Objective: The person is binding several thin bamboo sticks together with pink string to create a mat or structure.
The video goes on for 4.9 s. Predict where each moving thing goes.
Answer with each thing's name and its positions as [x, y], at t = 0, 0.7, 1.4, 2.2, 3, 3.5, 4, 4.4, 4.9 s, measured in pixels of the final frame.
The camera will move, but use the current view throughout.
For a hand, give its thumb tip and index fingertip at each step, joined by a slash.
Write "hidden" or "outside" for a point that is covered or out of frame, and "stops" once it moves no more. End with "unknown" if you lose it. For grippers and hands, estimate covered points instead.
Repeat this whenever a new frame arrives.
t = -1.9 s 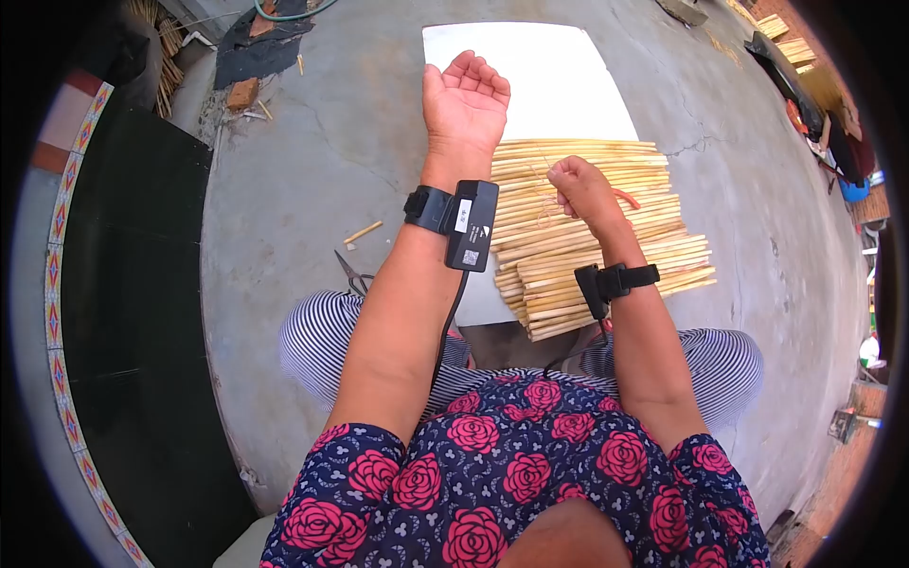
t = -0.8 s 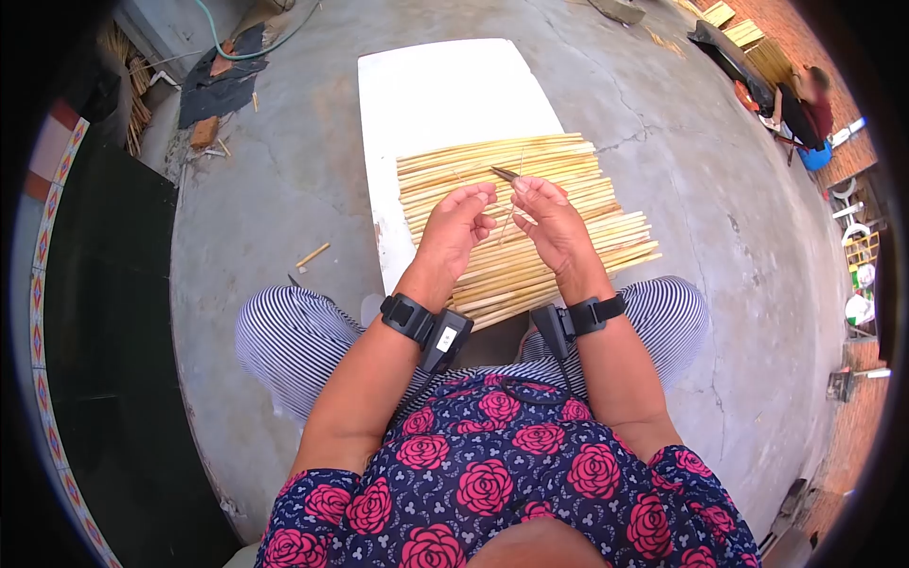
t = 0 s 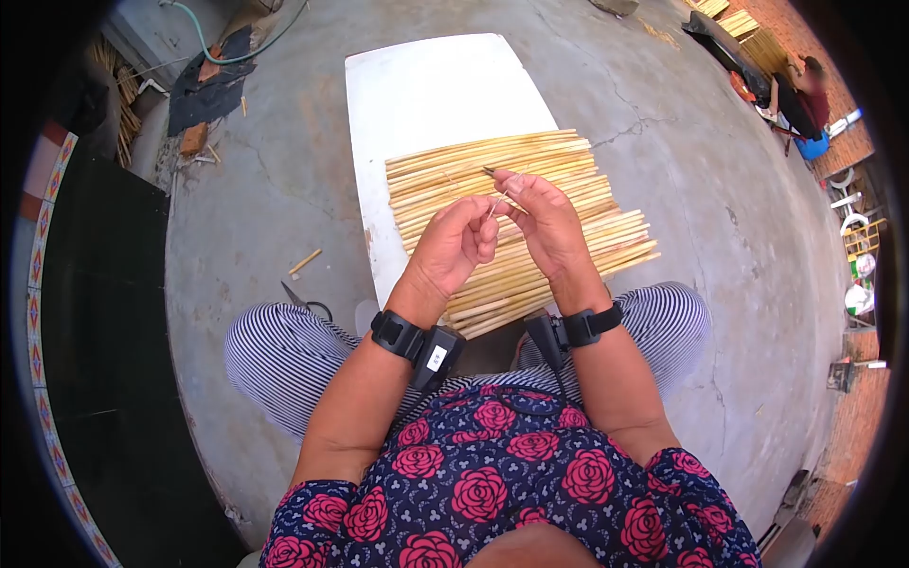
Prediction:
orange-handled needle-nose pliers: [501, 179] [503, 179] [508, 181] [504, 186] [486, 166] [497, 166] [513, 160] [477, 153] [477, 153]
pink string: [496, 207] [498, 206] [507, 212] [512, 241] [443, 192] [454, 209] [461, 200] [465, 203] [459, 216]
left hand: [487, 202]/[501, 202] [490, 207]/[501, 216] [496, 215]/[508, 223] [111, 152]/[135, 119] [183, 58]/[202, 36] [277, 46]/[293, 44] [402, 162]/[401, 165] [410, 171]/[410, 171] [416, 170]/[414, 167]
right hand: [517, 179]/[506, 181] [509, 185]/[500, 189] [524, 176]/[513, 181] [512, 178]/[510, 180] [477, 164]/[480, 172] [487, 178]/[490, 187] [463, 165]/[470, 175] [452, 173]/[455, 176] [448, 183]/[449, 181]

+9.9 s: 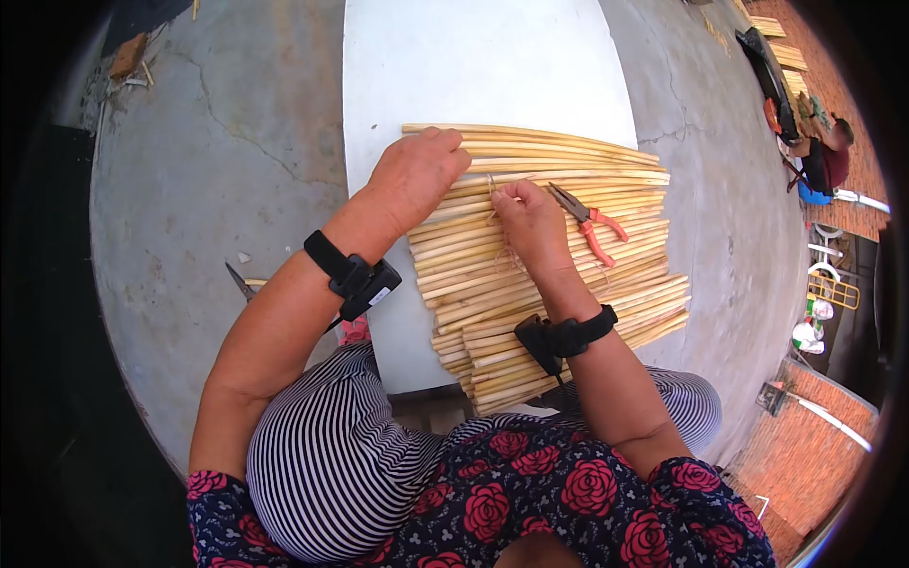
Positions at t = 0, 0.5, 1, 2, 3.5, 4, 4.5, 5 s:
long metal needle: [491, 180] [490, 179] [490, 180] [494, 177] [493, 166] [497, 162] [494, 157] [489, 147]
left hand: [451, 171]/[444, 171] [451, 170]/[441, 173] [453, 168]/[441, 171] [465, 163]/[462, 161] [478, 178]/[472, 166] [480, 175]/[469, 165] stops
right hand: [495, 197]/[496, 203] [495, 196]/[495, 204] [491, 192]/[489, 202] [495, 189]/[492, 198] [497, 180]/[493, 191] [505, 180]/[500, 190] [502, 181]/[495, 185] [503, 170]/[499, 179]

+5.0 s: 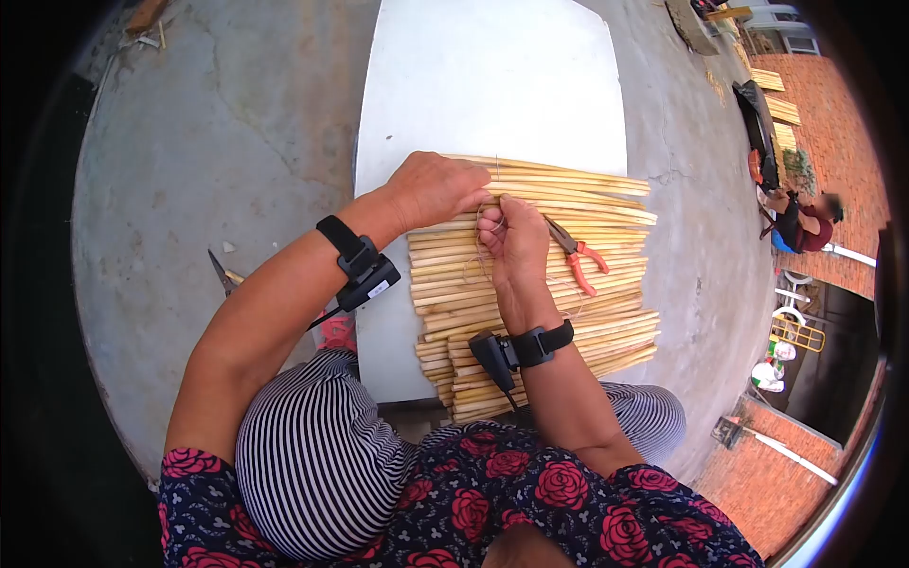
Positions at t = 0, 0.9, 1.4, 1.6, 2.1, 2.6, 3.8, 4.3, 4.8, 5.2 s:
orange-handled needle-nose pliers: [572, 248] [573, 254] [571, 259] [595, 241] [686, 180] [562, 198] [550, 191] [545, 195] [561, 149] [619, 211]
pink string: [489, 256] [509, 262] [509, 262] [509, 262] [509, 262] [509, 262] [509, 260] [510, 257] [521, 246] [519, 237]
long metal needle: [497, 170] [496, 164] [496, 164] [496, 164] [496, 164] [496, 164] [496, 167] [498, 160] [502, 128] [496, 128]
right hand: [507, 194]/[501, 202] [570, 237]/[578, 232] [563, 271]/[570, 280] [590, 252]/[588, 258] [655, 190]/[636, 178] [561, 212]/[580, 216] [550, 205]/[573, 204] [542, 194]/[558, 201] [557, 165]/[569, 162] [610, 221]/[620, 227]

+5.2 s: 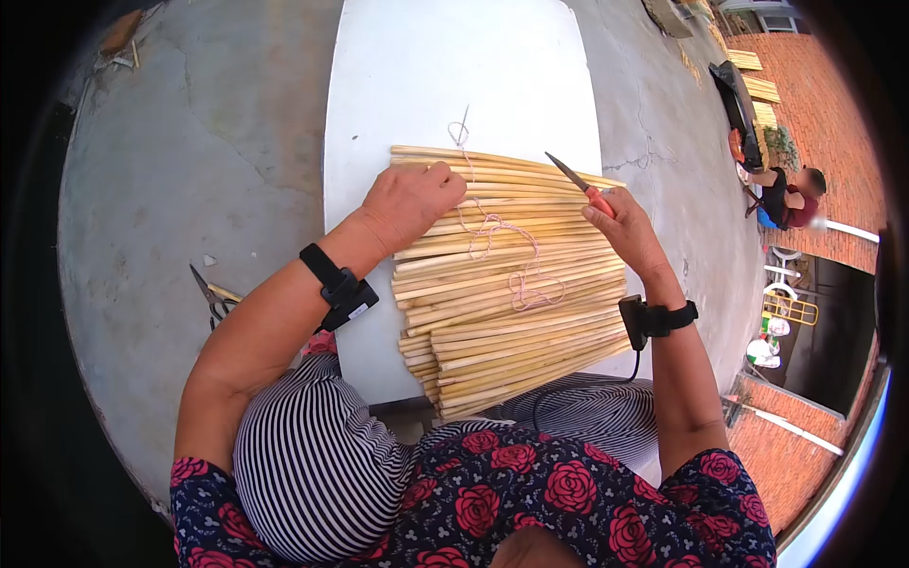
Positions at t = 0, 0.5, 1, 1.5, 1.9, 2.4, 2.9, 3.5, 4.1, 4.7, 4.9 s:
orange-handled needle-nose pliers: [587, 189] [558, 218] stops
pink string: [496, 231] [496, 231] [470, 211] [469, 213] [465, 212] [459, 209] [471, 195] [470, 202] [475, 151] [484, 144] [480, 144]
long metal needle: [464, 121] [464, 121] [463, 119] [504, 80] [533, 52] [536, 42] [513, 56] [489, 71] stops
right hand: [585, 205]/[597, 211] [569, 218]/[584, 227] [468, 115]/[477, 122] [507, 64]/[510, 66] [525, 36]/[526, 39] [539, 35]/[533, 48] outside [460, 160]/[487, 174] [538, 3]/[548, 6] [475, 152]/[497, 177] [460, 161]/[479, 173]

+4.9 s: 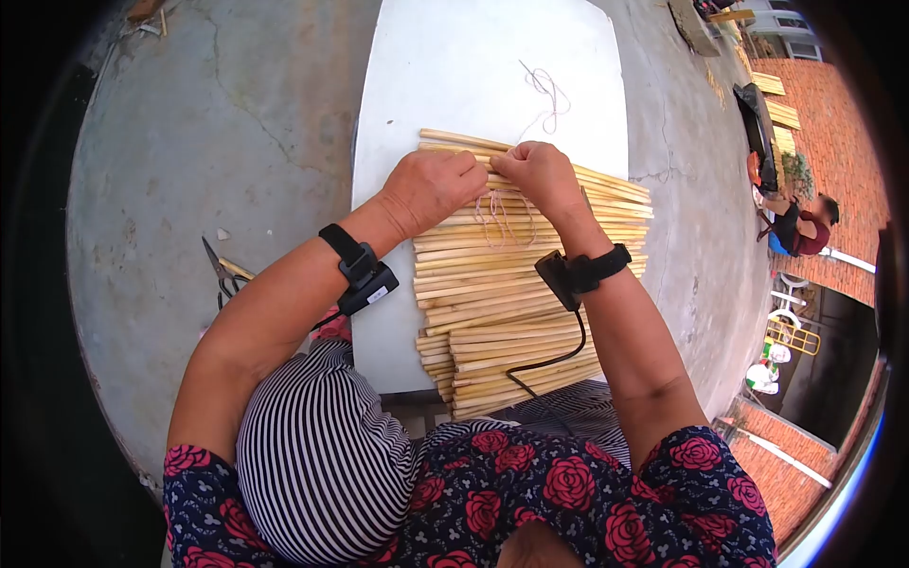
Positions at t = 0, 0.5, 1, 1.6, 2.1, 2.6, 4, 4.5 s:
pink string: [521, 145] [539, 105] [547, 126] [544, 120] [539, 115] [528, 124] [540, 126] [537, 128]
left hand: [481, 191]/[467, 183] [483, 190]/[471, 181] [481, 190]/[469, 181] [481, 190]/[470, 181] [483, 191]/[475, 177] [470, 188]/[483, 177] [486, 282]/[499, 209] [492, 273]/[503, 206]
right hand: [493, 159]/[511, 173] outside/[601, 2] [555, 134]/[567, 136] [509, 171]/[517, 174] [543, 55]/[543, 59] [534, 35]/[533, 39] [592, 115]/[582, 116] [551, 153]/[542, 155]

